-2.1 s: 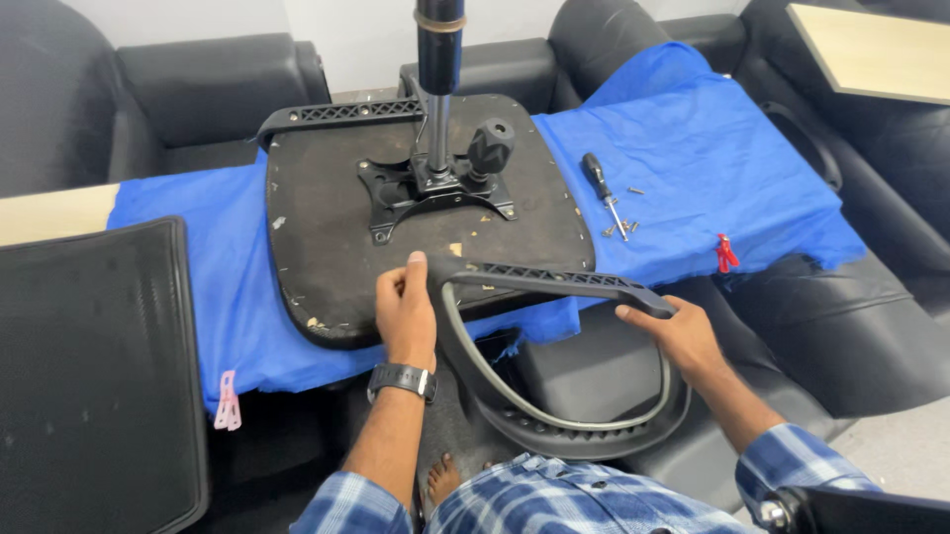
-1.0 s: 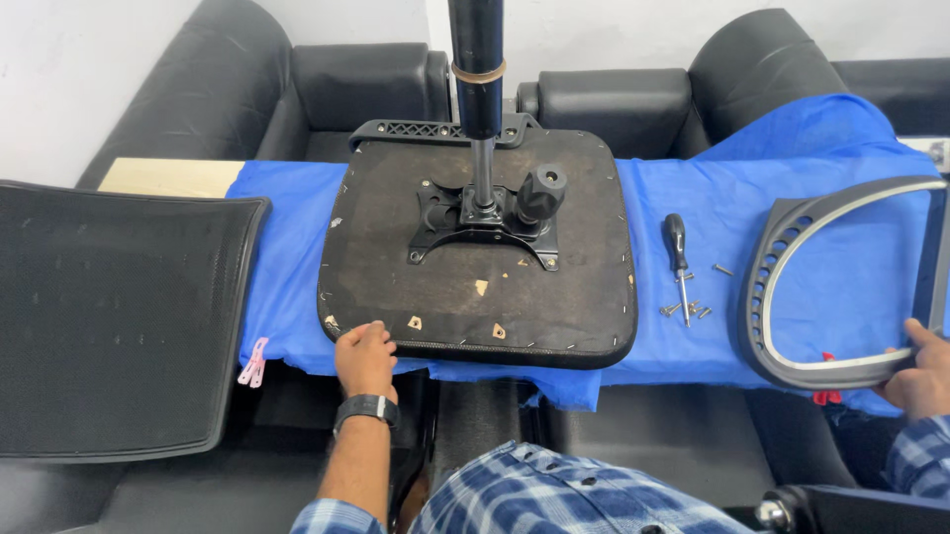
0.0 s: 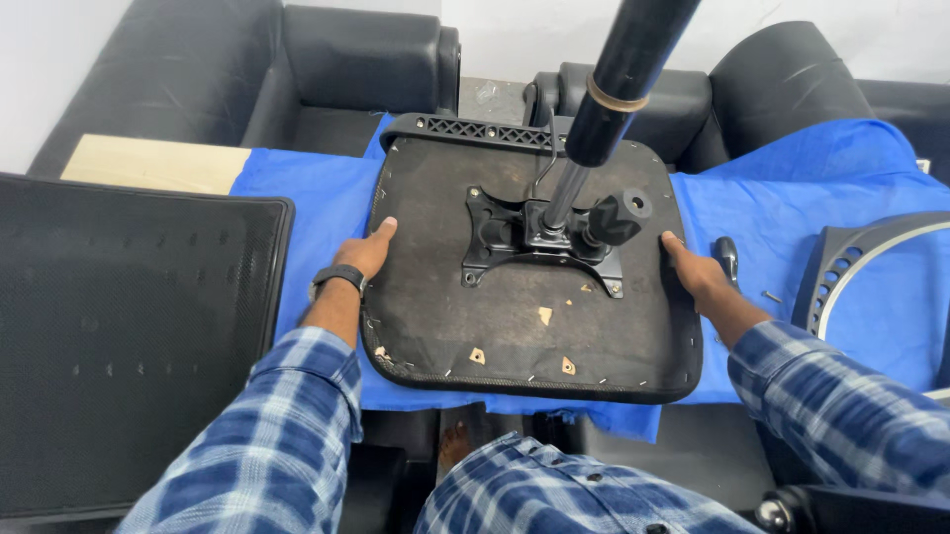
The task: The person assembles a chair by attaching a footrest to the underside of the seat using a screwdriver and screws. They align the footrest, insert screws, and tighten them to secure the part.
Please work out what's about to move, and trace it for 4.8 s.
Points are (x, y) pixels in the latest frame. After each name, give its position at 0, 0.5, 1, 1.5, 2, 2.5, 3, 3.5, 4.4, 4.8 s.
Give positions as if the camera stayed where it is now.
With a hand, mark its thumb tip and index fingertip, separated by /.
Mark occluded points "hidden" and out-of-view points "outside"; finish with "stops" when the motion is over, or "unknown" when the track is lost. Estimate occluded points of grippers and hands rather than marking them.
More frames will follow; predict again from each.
black chair seat with gas cylinder: (531, 260) (529, 244) (531, 247) (537, 381) outside outside outside outside outside outside
left hand: (394, 222)/(364, 246) (393, 204)/(360, 217) (354, 237)/(324, 251) (332, 510)/outside outside outside outside outside outside outside
right hand: (668, 236)/(688, 270) (649, 225)/(690, 248) (680, 224)/(706, 243) (698, 321)/(713, 320) (701, 468)/(716, 449) outside outside outside outside outside

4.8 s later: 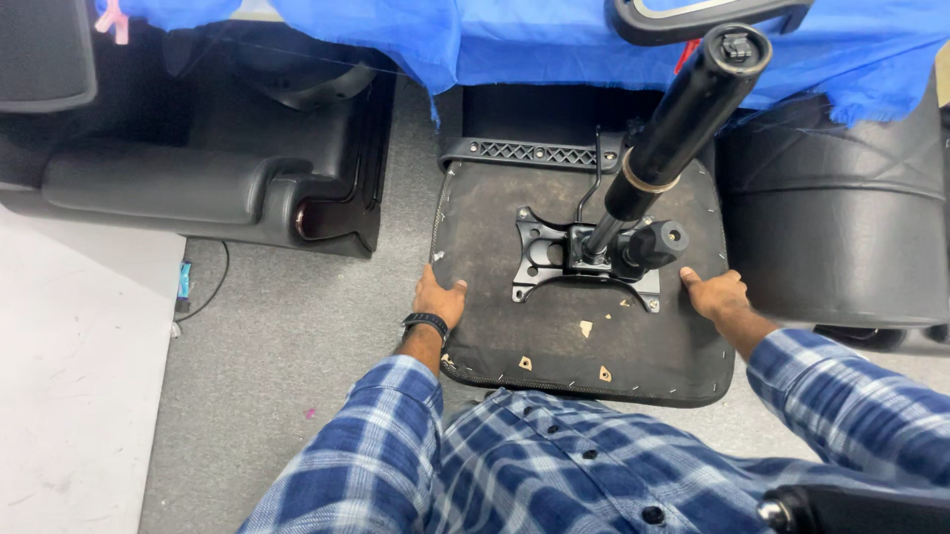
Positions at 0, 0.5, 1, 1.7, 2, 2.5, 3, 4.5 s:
left hand: (465, 284)/(424, 264) (464, 284)/(425, 263) (466, 285)/(426, 263) (439, 251)/(437, 250) (429, 217)/(429, 218) (395, 183)/(397, 184) (395, 170)/(400, 171) (408, 104)/(420, 106)
right hand: (683, 271)/(735, 279) (687, 271)/(739, 280) (685, 264)/(737, 277) (553, 286)/(563, 296) (494, 206)/(505, 219) outside outside (468, 43)/(479, 53)

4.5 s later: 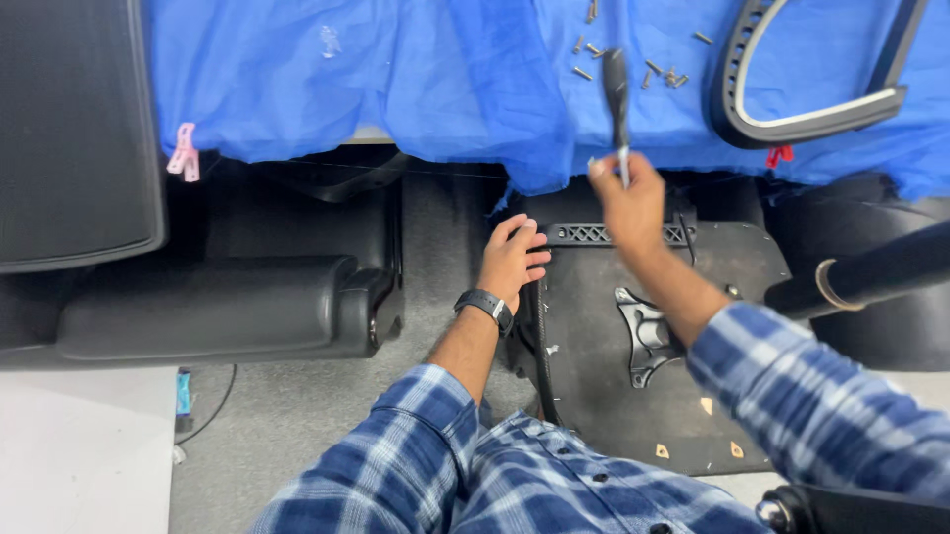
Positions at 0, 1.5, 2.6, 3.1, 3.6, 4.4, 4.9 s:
black chair seat with gas cylinder: (675, 344) (678, 344) (656, 316) (672, 317) (660, 327) stops
black and grey loop armrest: (816, 67) (816, 67) (816, 67) (853, 32) (823, 40) (923, 88) outside
black-handled screwdriver: (619, 111) (837, 361) (854, 315) (921, 114) (886, 122) outside outside
left hand: (532, 225)/(529, 218) (591, 403)/(539, 429) (556, 382)/(538, 398) (666, 402)/(661, 408) (698, 371)/(687, 373) (735, 335)/(734, 336) (722, 380)/(722, 380)
right hand: (595, 167)/(602, 175) (786, 389)/(821, 393) (813, 334)/(808, 360) (895, 88)/(862, 104) (848, 78)/(833, 106) outside outside

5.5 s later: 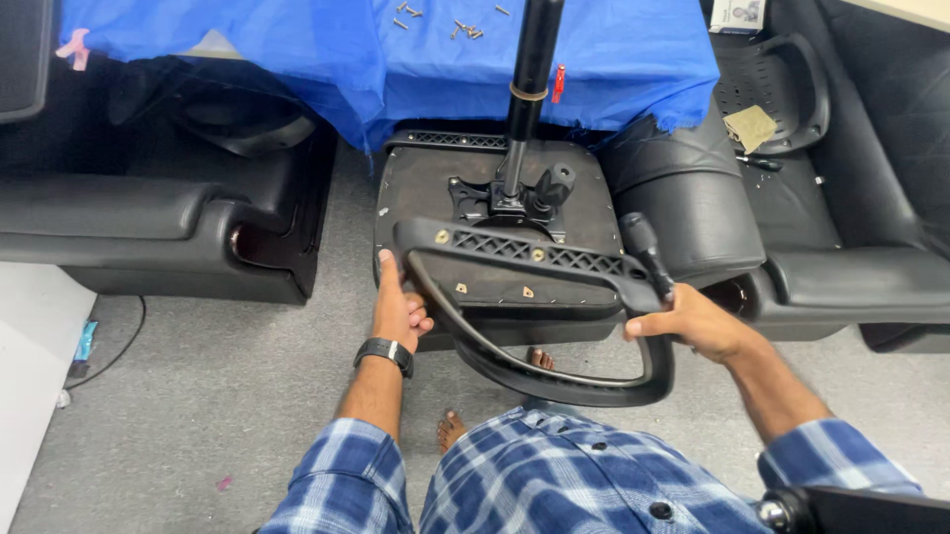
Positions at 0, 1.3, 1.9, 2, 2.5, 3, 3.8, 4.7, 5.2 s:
black and grey loop armrest: (534, 311) (491, 319) (505, 326) (503, 332) (503, 330) (504, 328) (500, 337) stops
black-handled screwdriver: (650, 260) (575, 274) (589, 282) (586, 284) (587, 279) (585, 277) (574, 281) (564, 269) (579, 262)
left hand: (379, 252)/(418, 264) (435, 263)/(409, 289) (410, 300)/(418, 345) (427, 307)/(426, 349) (420, 290)/(421, 350) (425, 289)/(401, 339) (485, 315)/(483, 319) (539, 287)/(546, 280) (558, 330)/(549, 292)
right hand: (637, 331)/(632, 324) (550, 298)/(576, 298) (566, 302)/(589, 314) (563, 304)/(589, 314) (575, 300)/(586, 310) (578, 295)/(589, 311) (566, 306)/(586, 325) (552, 288)/(553, 296) (581, 292)/(583, 293)

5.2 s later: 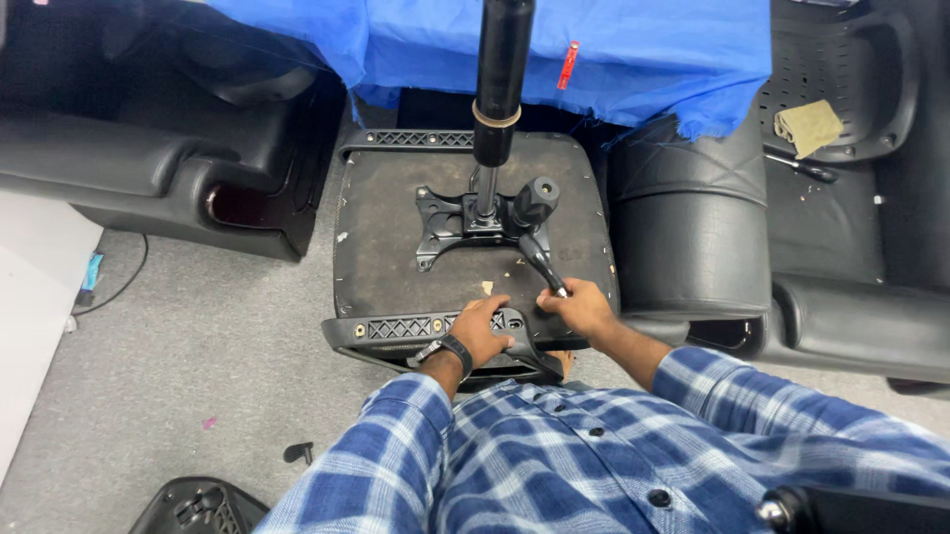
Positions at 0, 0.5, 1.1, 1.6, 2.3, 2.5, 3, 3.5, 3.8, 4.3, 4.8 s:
black-handled screwdriver: (543, 267) (542, 286) (538, 288) (536, 273) (522, 282) (523, 284) (523, 282) (513, 285) (524, 281) (514, 281) (547, 255)
right hand: (541, 301)/(545, 300) (543, 316)/(559, 313) (529, 317)/(554, 321) (538, 306)/(536, 307) (524, 311)/(531, 316) (524, 313)/(532, 318) (527, 316)/(534, 312) (515, 316)/(527, 323) (522, 314)/(533, 320) (514, 315)/(528, 320) (543, 294)/(547, 299)

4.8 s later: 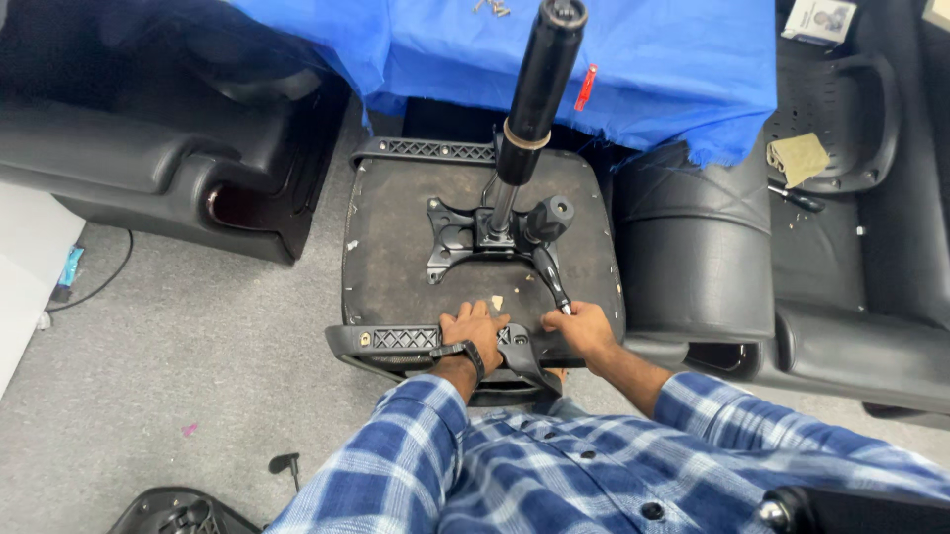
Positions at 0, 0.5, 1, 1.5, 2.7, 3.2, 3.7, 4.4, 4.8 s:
black and grey loop armrest: (439, 356) (444, 353) (465, 357) (471, 352) (477, 359) (476, 352) stops
black-handled screwdriver: (552, 282) (612, 206) (589, 40) outside (620, 31) (578, 297) (553, 310) (556, 294) (546, 291)
small metal screw: hidden hidden hidden (515, 15) hidden (566, 332) (555, 341) (541, 329) hidden
left hand: (497, 359)/(507, 321) (500, 352)/(515, 321) (519, 351)/(530, 327) (525, 351)/(532, 322) (526, 350)/(538, 324) (527, 356)/(538, 322) (525, 353)/(535, 324) (531, 358)/(538, 324) (516, 350)/(514, 293)
right hand: (546, 320)/(550, 325) (604, 243)/(612, 246) (593, 72)/(599, 80) (519, 13)/(536, 4) (607, 79)/(610, 83) (580, 329)/(573, 327) (564, 338)/(562, 339) (551, 318)/(552, 332) (540, 321)/(540, 329)

